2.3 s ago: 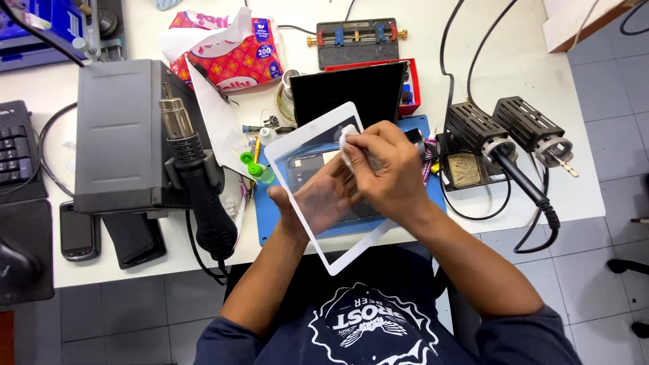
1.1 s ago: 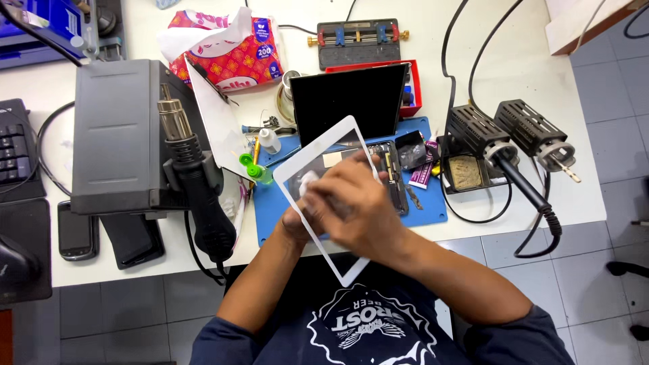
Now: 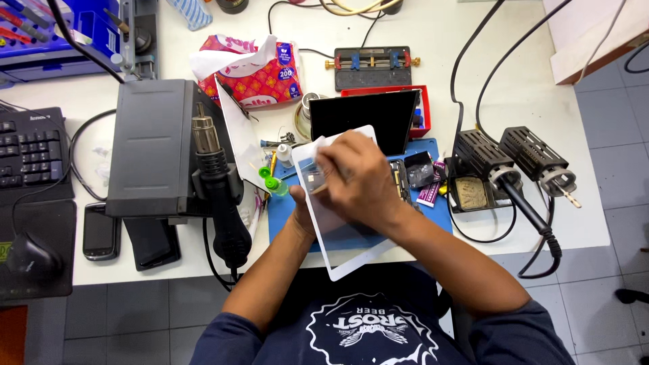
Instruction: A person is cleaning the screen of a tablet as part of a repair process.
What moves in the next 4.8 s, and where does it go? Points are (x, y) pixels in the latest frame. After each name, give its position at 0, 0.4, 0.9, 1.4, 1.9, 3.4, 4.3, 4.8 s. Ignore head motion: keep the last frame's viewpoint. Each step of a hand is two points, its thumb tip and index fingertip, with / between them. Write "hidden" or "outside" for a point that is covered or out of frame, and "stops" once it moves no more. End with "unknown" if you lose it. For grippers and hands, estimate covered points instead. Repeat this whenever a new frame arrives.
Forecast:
white-framed tablet glass panel: (345, 201) (338, 196) (334, 190) (339, 199) (344, 202) (329, 173) (320, 169) (322, 169)
crumpled white tissue: (327, 149) (312, 192) (340, 195) (366, 165) (340, 167) (349, 222) (346, 218) (386, 187)
left hand: (272, 183)/(358, 151) (274, 176)/(367, 143) (281, 174)/(366, 147) (285, 181)/(368, 155) (289, 185)/(359, 163) (268, 171)/(345, 127) (265, 172)/(331, 118) (267, 178)/(328, 113)
right hand: (316, 154)/(321, 156) (312, 205)/(310, 201) (344, 202)/(340, 205) (364, 166)/(366, 167) (338, 174)/(340, 181) (348, 230)/(347, 231) (348, 234)/(343, 230) (383, 194)/(382, 189)

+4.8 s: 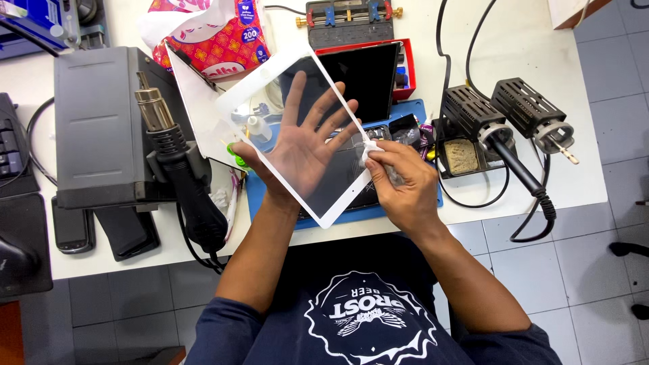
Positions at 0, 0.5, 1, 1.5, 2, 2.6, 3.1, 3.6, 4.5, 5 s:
white-framed tablet glass panel: (298, 137) (301, 130) (289, 143) (284, 142) (288, 146) (279, 139) (290, 138) (319, 146) (338, 136) (338, 130)
crumpled white tissue: (371, 152) (336, 189) (384, 164) (386, 143) (405, 142) (375, 164) (358, 164) (363, 182) (364, 218) (371, 213)
left hand: (234, 150)/(303, 74) (251, 166)/(300, 77) (229, 177)/(290, 79) (226, 176)/(283, 79) (223, 170)/(285, 83) (229, 185)/(275, 79) (241, 199)/(270, 78) (219, 170)/(260, 76) (229, 111)/(299, 73) (239, 131)/(309, 96)
right hand: (368, 160)/(367, 155) (336, 205)/(335, 202) (409, 141)/(402, 143) (387, 143)/(388, 132) (403, 135)/(410, 128) (344, 229)/(378, 123) (327, 241)/(364, 130) (376, 253)/(367, 127) (445, 163)/(341, 162) (437, 147)/(346, 159)

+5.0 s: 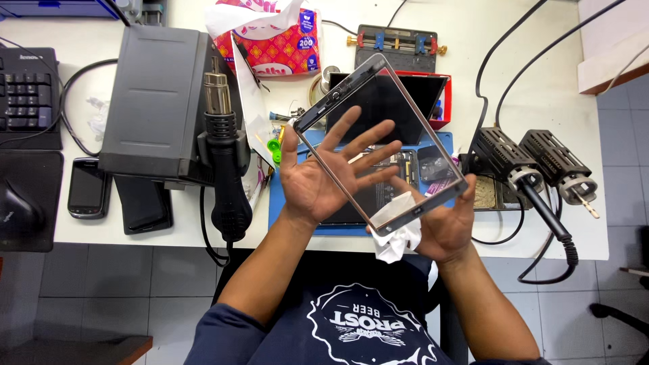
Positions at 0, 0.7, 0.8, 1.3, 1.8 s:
white-framed tablet glass panel: (379, 145) (348, 148) (350, 150) (368, 175) (365, 179)
crumpled white tissue: (396, 229) (422, 218) (410, 218) (435, 207) hidden
left hand: (287, 128)/(358, 108) (259, 156)/(319, 127) (267, 158)/(318, 127) (290, 176)/(320, 154) (298, 177)/(316, 151)
right hand: (472, 178)/(378, 174) (448, 219)/(431, 173) (428, 212)/(411, 172) (443, 181)/(427, 152) (422, 149)/(412, 136)

